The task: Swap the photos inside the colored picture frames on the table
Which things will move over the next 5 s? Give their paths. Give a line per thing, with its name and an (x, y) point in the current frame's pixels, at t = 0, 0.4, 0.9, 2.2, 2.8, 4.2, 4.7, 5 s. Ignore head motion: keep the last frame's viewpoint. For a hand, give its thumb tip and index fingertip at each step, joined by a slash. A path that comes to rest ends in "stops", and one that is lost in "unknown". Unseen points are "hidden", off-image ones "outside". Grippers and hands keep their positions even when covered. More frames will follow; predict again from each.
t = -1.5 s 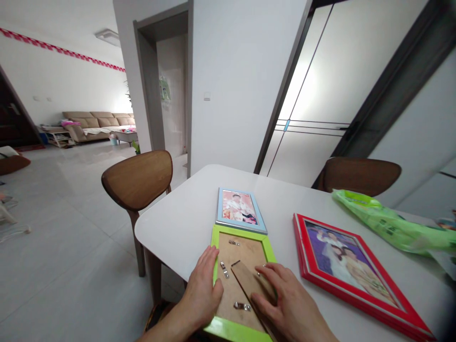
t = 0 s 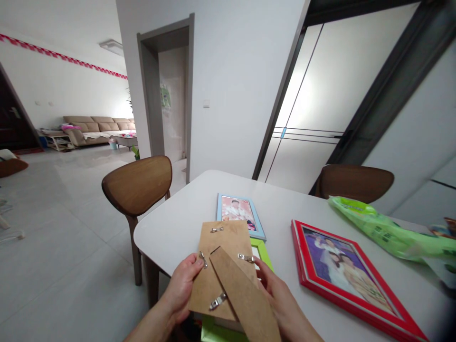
green picture frame: (242, 289) (242, 289) (242, 289) (256, 286) (251, 285) stops
brown backing board with stand: (224, 271) (226, 275) (185, 256) (179, 258) stops
photo of woman in dress with cream backing sheet: hidden hidden (244, 283) (256, 285) (211, 264) (250, 272) (253, 282) (251, 283)
left hand: (210, 260)/(211, 262) (210, 265)/(216, 262) (176, 251)/(180, 249) outside/(252, 290) (195, 280)/(193, 247) (229, 276)/(224, 253) (230, 328)/(235, 284) outside/(242, 297)
right hand: (248, 276)/(244, 258) (242, 270)/(239, 250) (254, 299)/(253, 295) (279, 274)/(280, 253) (279, 274)/(279, 257) (268, 256)/(260, 247) (267, 260)/(258, 245) (265, 264)/(267, 261)

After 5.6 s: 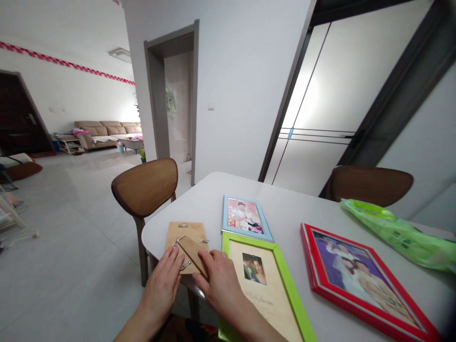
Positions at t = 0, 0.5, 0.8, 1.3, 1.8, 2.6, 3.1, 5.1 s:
green picture frame: (260, 288) (260, 288) (260, 288) (260, 288) (260, 288) (260, 288) (260, 288) (364, 265)
brown backing board with stand: (185, 252) (257, 287) (258, 285) (258, 287) (258, 287) (258, 287) (258, 287) hidden
photo of woman in dress with cream backing sheet: (260, 288) hidden hidden hidden hidden hidden hidden (365, 263)
left hand: (175, 272)/(185, 255) (258, 328)/(260, 310) (257, 329)/(262, 309) outside/(250, 323) outside/(248, 329) outside/(247, 329) outside/(249, 327) (362, 293)/(325, 237)

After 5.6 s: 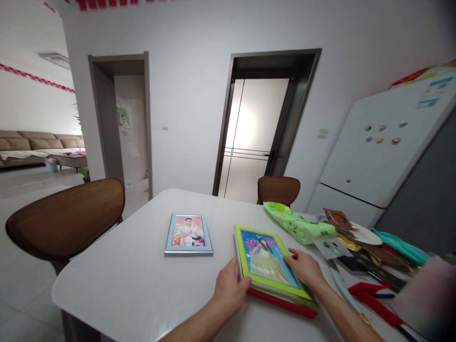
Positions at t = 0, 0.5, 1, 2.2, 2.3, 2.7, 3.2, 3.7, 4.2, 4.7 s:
light blue picture frame: (189, 233) (186, 274) (177, 268) (171, 298) stops
pink portrait photo with cream backing sheet: (189, 232) (187, 272) hidden hidden hidden hidden hidden hidden hidden hidden
left hand: (243, 276)/(241, 258) (188, 336)/(190, 301) (157, 312)/(158, 282) outside/(155, 312) outside/(162, 319) outside/(163, 336) outside/(163, 335) outside/(163, 339) outside/(171, 335) outside/(172, 311)
right hand: (287, 253)/(289, 248) (214, 286)/(211, 270) (202, 281)/(202, 259) (187, 326)/(177, 309) (184, 331)/(174, 324) (174, 321)/(172, 327) (161, 282)/(161, 286) (204, 279)/(198, 282) (184, 258)/(183, 258) (194, 305)/(192, 285)

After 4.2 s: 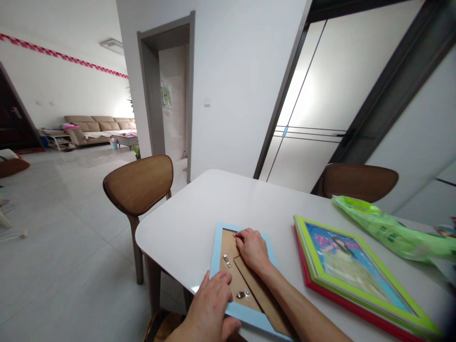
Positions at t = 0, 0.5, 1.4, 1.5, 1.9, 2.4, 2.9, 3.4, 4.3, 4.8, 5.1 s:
light blue picture frame: (246, 276) (246, 276) (252, 276) (255, 277) (256, 279) (248, 281) stops
brown backing board with stand: (246, 274) (246, 274) (183, 255) (180, 255) (180, 255) (180, 255) (180, 255) (180, 255) (180, 255) (186, 250) (243, 274)
pink portrait photo with cream backing sheet: hidden hidden (252, 275) (255, 275) (240, 252) (206, 265) (206, 264) (232, 257) (250, 277) (252, 278) hidden
left hand: (232, 326)/(236, 302) (235, 314)/(236, 283) (175, 255)/(173, 235) (194, 265)/(193, 242) (243, 287)/(253, 254) (186, 276)/(187, 259) (201, 307)/(210, 272) (221, 263)/(223, 249) (210, 324)/(218, 280) (170, 273)/(179, 254) (228, 309)/(231, 283)
right hand: (238, 236)/(236, 236) (257, 284)/(251, 264) (280, 271)/(279, 251) (283, 269)/(280, 249) (273, 265)/(279, 245) (275, 273)/(274, 259) (227, 256)/(231, 243) (252, 249)/(248, 238) (257, 259)/(261, 244) (197, 278)/(193, 253) (265, 310)/(254, 287)

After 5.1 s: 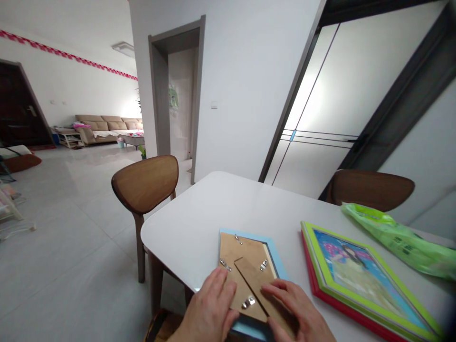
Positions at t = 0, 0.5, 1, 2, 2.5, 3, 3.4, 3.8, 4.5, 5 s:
green picture frame: (358, 273) (358, 273) (358, 273) (358, 273) (358, 273) (358, 273) (358, 273) (358, 273) (347, 265) (250, 210)
light blue picture frame: (254, 280) (254, 280) (254, 280) (254, 280) (254, 280) (249, 278) (329, 269) (396, 264) (355, 255) (251, 202)
brown backing board with stand: (249, 276) (250, 273) (249, 275) (249, 275) (249, 275) (245, 275) (292, 253) hidden hidden hidden
pink portrait photo with cream backing sheet: hidden hidden hidden hidden hidden hidden hidden (380, 259) (355, 253) (252, 201)
red picture frame: (356, 295) (356, 295) (356, 295) (356, 295) (356, 295) (356, 295) (356, 295) (356, 295) (352, 292) (251, 227)
left hand: (232, 310)/(235, 284) (248, 331)/(246, 301) (250, 335)/(244, 305) (237, 330)/(235, 305) (235, 333)/(235, 307) (241, 333)/(237, 308) (314, 307)/(290, 288) (344, 265)/(319, 225) (317, 279)/(314, 253) (237, 211)/(234, 207)
right hand: (269, 314)/(259, 289) (272, 300)/(264, 285) (271, 272)/(266, 265) (232, 272)/(224, 265) (241, 239)/(241, 242) (253, 233)/(251, 239) (283, 266)/(264, 251) (402, 266)/(399, 253) (394, 281)/(373, 272) (270, 210)/(268, 208)

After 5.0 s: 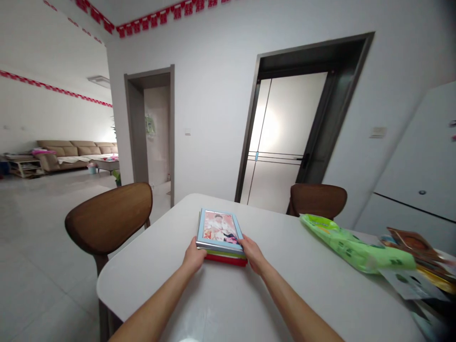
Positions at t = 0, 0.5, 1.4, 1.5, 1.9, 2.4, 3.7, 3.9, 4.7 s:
light blue picture frame: (220, 229) (220, 240) (217, 232) (217, 238) (251, 279) outside (234, 332) stops
brown backing board with stand: hidden hidden hidden hidden hidden outside (234, 329) stops
pink portrait photo with cream backing sheet: (220, 228) (219, 229) (217, 231) (217, 237) hidden hidden hidden hidden hidden
left hand: (207, 240)/(205, 236) (229, 233)/(211, 197) (204, 250)/(211, 261) (206, 257)/(211, 262) (238, 324)/(243, 300) outside outside outside outside
right hand: (238, 235)/(237, 233) (231, 237)/(241, 204) (220, 257)/(218, 248) (221, 266)/(217, 258) (264, 277)/(265, 253) outside/(275, 302) outside outside (210, 320)/(208, 325)

